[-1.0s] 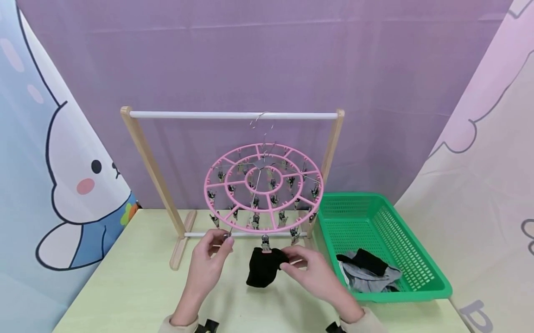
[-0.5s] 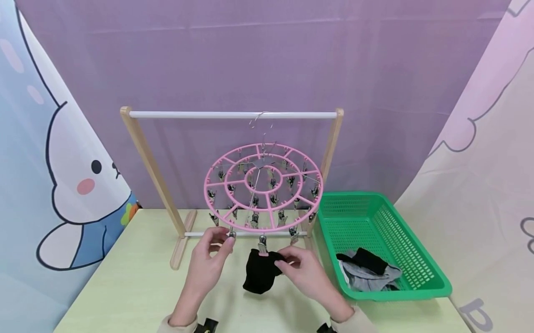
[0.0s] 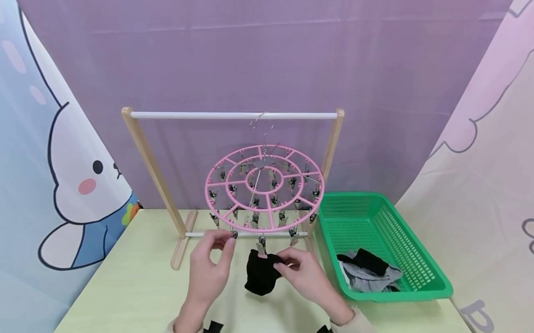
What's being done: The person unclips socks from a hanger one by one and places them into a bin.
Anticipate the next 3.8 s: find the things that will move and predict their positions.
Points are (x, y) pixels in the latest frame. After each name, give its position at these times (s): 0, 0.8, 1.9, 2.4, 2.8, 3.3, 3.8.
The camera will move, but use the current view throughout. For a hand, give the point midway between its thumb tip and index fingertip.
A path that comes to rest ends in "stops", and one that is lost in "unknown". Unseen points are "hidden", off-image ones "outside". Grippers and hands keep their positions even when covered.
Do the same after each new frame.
black sock: (262, 272) (259, 279) (276, 281) (304, 275) (324, 256) (344, 236) (379, 222)
left hand: (233, 239) (263, 245) (252, 243) (243, 240) (240, 239) stops
right hand: (272, 264) (268, 267) (282, 269) (312, 260) (334, 241) (361, 221) (396, 214)

